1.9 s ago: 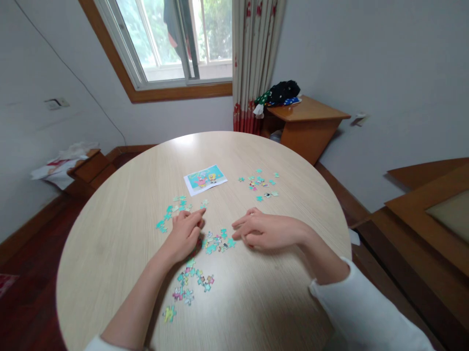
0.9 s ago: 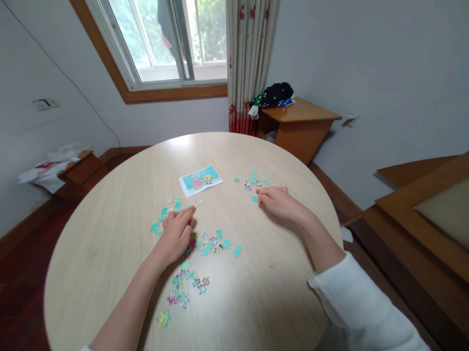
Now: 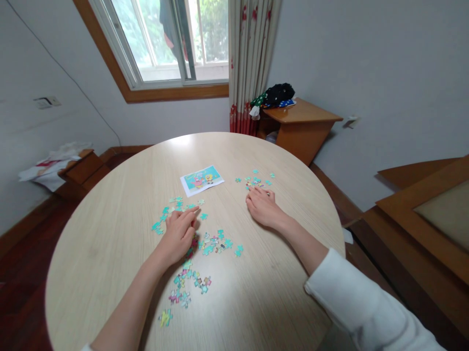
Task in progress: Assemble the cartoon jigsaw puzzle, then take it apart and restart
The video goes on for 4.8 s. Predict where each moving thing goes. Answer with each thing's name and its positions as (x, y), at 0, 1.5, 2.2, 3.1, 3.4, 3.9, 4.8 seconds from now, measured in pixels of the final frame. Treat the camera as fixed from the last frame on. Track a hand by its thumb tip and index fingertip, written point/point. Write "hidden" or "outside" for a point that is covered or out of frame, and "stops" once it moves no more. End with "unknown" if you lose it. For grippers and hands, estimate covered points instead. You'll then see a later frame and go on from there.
yellow patterned puzzle piece: (249, 192) (245, 225) stops
left hand: (191, 227)/(198, 230) (188, 223)/(189, 230) (184, 223)/(187, 229) stops
right hand: (248, 198)/(245, 204) (241, 191)/(234, 188) (263, 187)/(258, 185) (264, 195)/(257, 190) (263, 209)/(252, 203) (270, 202)/(262, 193) (259, 185)/(258, 182)

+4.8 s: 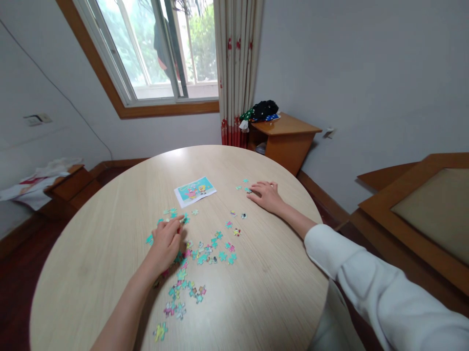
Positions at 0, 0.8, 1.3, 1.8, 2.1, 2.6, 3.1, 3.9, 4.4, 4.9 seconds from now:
pile of colorful puzzle pieces: (194, 268) (194, 268) (194, 268) (194, 268) (197, 268) (203, 258) (212, 252) (225, 244) stops
small bunch of turquoise puzzle pieces: (248, 186) (254, 187) (253, 189) (253, 189) (253, 189) (253, 189) (253, 189) (248, 187) (237, 193) (226, 204)
left hand: (178, 232)/(181, 239) (157, 228)/(165, 224) (136, 240)/(142, 233) (136, 327)/(118, 297) (165, 314)/(147, 281) (197, 281)/(180, 253) (216, 263)/(204, 239) (180, 224)/(176, 214) (192, 217)/(191, 208) (192, 220)/(191, 211)
right hand: (249, 194)/(249, 191) (253, 206)/(242, 204) (255, 201)/(256, 189) (262, 214)/(261, 200) (258, 215)/(250, 205) (229, 232)/(224, 213) (221, 256)/(211, 233) (249, 192)/(248, 181) (232, 197)/(229, 188) (223, 212)/(213, 208)

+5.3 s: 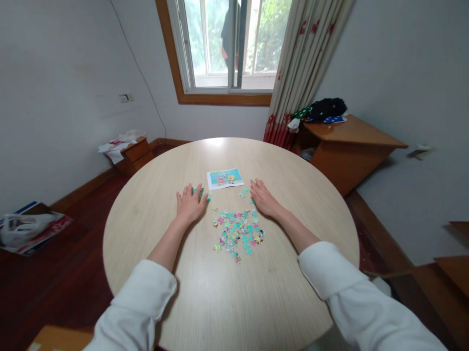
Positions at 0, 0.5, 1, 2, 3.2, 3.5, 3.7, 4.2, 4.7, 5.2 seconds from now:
pile of colorful puzzle pieces: (238, 232) (238, 232) (238, 232) (240, 228) (231, 200) (230, 201) (228, 196) (223, 190) (221, 191) (218, 194)
small bunch of turquoise puzzle pieces: (246, 195) (238, 190) (227, 193) (227, 193) hidden hidden hidden hidden hidden hidden
left hand: (207, 195)/(201, 186) (209, 197)/(206, 189) (208, 194)/(208, 187) (237, 221)/(233, 207) (224, 239)/(226, 216) (228, 241)/(224, 219) (228, 221)/(224, 205) (223, 202)/(219, 193) (220, 202)/(216, 194) (194, 189)/(196, 186)
right hand: (250, 191)/(250, 182) (235, 189)/(243, 179) (248, 184)/(249, 180) (241, 231)/(241, 211) (232, 247)/(228, 220) (228, 248)/(226, 223) (225, 226)/(224, 205) (221, 206)/(220, 193) (225, 200)/(224, 189) (230, 196)/(227, 192)

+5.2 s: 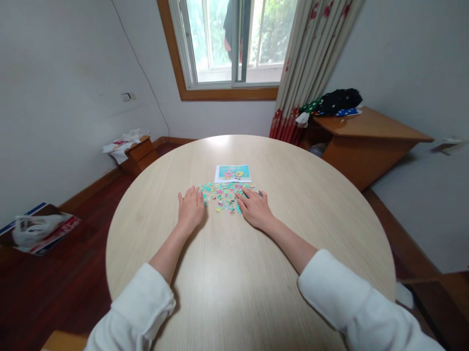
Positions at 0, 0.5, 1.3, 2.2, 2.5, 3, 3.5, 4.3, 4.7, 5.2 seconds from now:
left hand: (200, 192)/(202, 188) (209, 196)/(215, 193) (207, 199)/(214, 198) (206, 194)/(207, 195) (206, 194)/(206, 196) (201, 196)/(205, 195) (213, 200)/(212, 194) (211, 198)/(207, 207) (211, 200)/(209, 205) (207, 202)/(210, 204)
right hand: (239, 200)/(235, 195) (240, 200)/(234, 198) (269, 188)/(263, 187) (274, 184)/(267, 182) (278, 183)/(272, 180) (277, 183)/(272, 180) (276, 184)/(269, 182) (274, 184)/(267, 184) stops

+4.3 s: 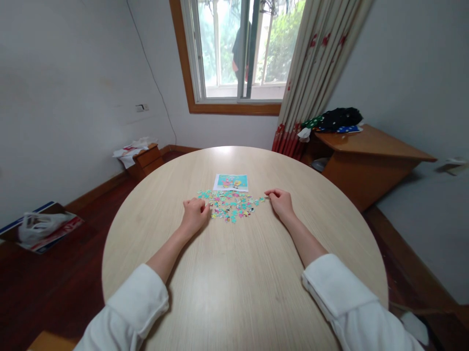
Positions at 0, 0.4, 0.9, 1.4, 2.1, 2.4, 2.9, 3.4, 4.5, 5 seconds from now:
left hand: (208, 205)/(204, 214) (208, 206)/(206, 211) (204, 208)/(207, 210) (202, 207)/(204, 210) (203, 208)/(204, 212) (203, 209)/(204, 212) (203, 209)/(203, 211) (200, 209)/(198, 210) (210, 209)/(215, 206) (210, 209)/(211, 210)

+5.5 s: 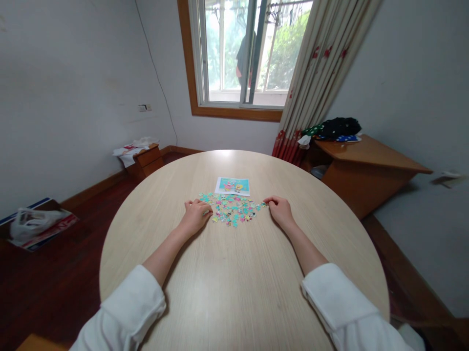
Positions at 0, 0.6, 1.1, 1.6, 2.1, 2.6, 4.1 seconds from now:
multicolored puzzle piece: hidden (210, 209) (195, 199) (187, 194) (188, 194) (191, 197) (227, 246)
left hand: (211, 214)/(212, 216) (210, 212)/(213, 212) (198, 195)/(192, 195) (189, 192)/(184, 192) (190, 194)/(185, 191) (193, 197)/(191, 193) (226, 239)/(225, 241)

